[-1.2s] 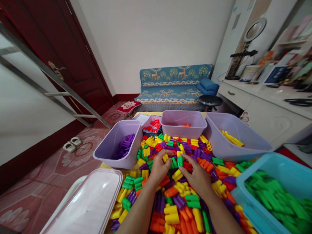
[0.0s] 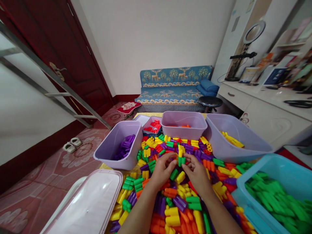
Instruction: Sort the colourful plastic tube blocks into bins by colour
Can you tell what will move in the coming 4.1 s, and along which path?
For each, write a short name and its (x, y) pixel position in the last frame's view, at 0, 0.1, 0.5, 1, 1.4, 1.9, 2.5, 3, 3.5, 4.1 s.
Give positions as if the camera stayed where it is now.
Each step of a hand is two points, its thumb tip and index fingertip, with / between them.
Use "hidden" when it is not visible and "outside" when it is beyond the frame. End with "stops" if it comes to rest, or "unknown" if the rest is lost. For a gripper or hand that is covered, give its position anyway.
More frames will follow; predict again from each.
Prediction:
green tube block: (174, 174) (174, 174) (174, 174) (174, 174) (174, 174) (172, 170) (178, 160) (189, 159) hidden hidden
left hand: (176, 162)/(177, 155) (178, 163)/(178, 153) (181, 166)/(180, 156) (176, 160)/(178, 159) (173, 157)/(176, 158) (167, 153)/(171, 157) (177, 162)/(177, 156) (173, 157)/(176, 162) (171, 157)/(174, 156) (162, 143)/(155, 137)
right hand: (183, 164)/(182, 156) (183, 163)/(183, 155) (182, 170)/(177, 163) unknown

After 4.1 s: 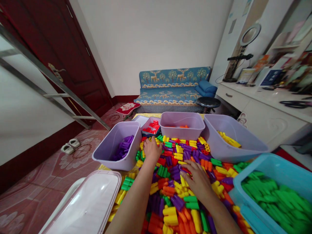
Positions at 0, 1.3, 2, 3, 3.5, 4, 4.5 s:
yellow tube block: hidden (170, 153) (182, 158) (176, 154) (175, 162) (226, 135) hidden
left hand: (161, 144)/(154, 137) (172, 156)/(173, 152) (174, 157)/(178, 153) (175, 158)/(170, 147) (173, 157)/(176, 156) (170, 154)/(172, 155) (170, 157)/(173, 154)
right hand: (183, 171)/(181, 166) (184, 167)/(183, 162) (184, 160)/(184, 158) (179, 157)/(178, 153) (177, 165)/(175, 160) (210, 145)/(208, 138) (186, 170)/(185, 164)

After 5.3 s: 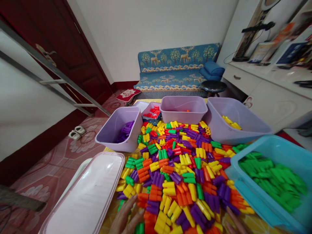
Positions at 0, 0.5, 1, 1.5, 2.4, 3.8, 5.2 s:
pile of colourful tube blocks: (175, 172) (175, 170) (175, 162) stops
purple tube block: hidden hidden hidden hidden hidden (172, 139) (173, 153)

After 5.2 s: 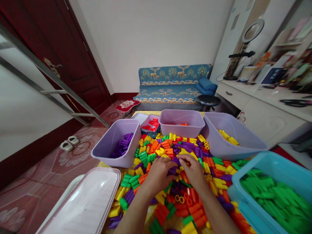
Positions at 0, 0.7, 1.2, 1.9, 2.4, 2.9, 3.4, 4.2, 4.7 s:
purple tube block: (173, 170) (122, 136) hidden hidden hidden hidden hidden hidden hidden
orange tube block: hidden (169, 152) (169, 152) (168, 153) (174, 155) (174, 155) (174, 154) hidden hidden
left hand: (175, 177)/(179, 167) (124, 141)/(124, 135) (165, 150)/(164, 139) (165, 151)/(166, 146) (173, 156)/(174, 153) (172, 156)/(172, 153) (174, 157)/(174, 155) (170, 153)/(173, 156) (172, 154)/(173, 156)
right hand: (181, 159)/(177, 158) (181, 160)/(177, 159) (181, 161)/(177, 159) (177, 162)/(178, 152) (177, 157)/(177, 150) (176, 158)/(176, 154) (178, 157)/(177, 154) (188, 148)/(187, 141) (182, 154)/(180, 148)

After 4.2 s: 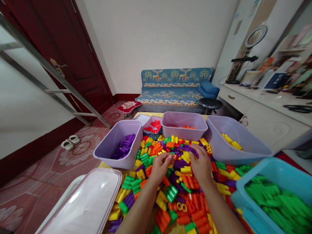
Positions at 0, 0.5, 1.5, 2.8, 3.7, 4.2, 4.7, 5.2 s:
orange tube block: hidden hidden (172, 157) (173, 155) (190, 123) hidden hidden hidden
yellow tube block: hidden hidden hidden hidden hidden hidden (166, 155) (177, 157)
left hand: (173, 155)/(176, 159) (174, 157)/(175, 158) (176, 161)/(175, 157) (173, 156)/(171, 151) (170, 156)/(172, 153) (165, 157)/(167, 148) (167, 159)/(169, 150) (174, 157)/(177, 153)
right hand: (190, 151)/(189, 144) (185, 157)/(182, 151) (189, 152)/(189, 149) (178, 159)/(177, 154) (187, 140)/(188, 137) (184, 159)/(182, 155) (184, 160)/(182, 156) (178, 163)/(177, 156)

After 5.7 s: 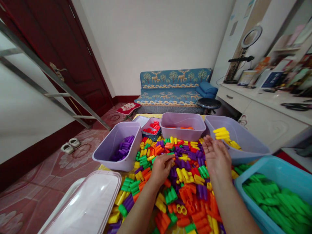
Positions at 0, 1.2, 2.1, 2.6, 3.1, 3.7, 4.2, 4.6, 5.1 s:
purple tube block: hidden (174, 166) (178, 171) (177, 170) (162, 151) hidden hidden hidden hidden
left hand: (173, 160)/(176, 158) (173, 163)/(175, 154) (178, 173)/(178, 165) (180, 171)/(179, 168) (160, 149)/(157, 145) (150, 144)/(148, 138) (162, 153)/(163, 142) (163, 150)/(163, 148) (166, 155)/(166, 152)
right hand: (211, 142)/(212, 139) (177, 162)/(177, 150) (181, 163)/(179, 152) (180, 161)/(181, 151) (180, 160)/(182, 152) (180, 161)/(181, 153) (180, 162)/(180, 155) stops

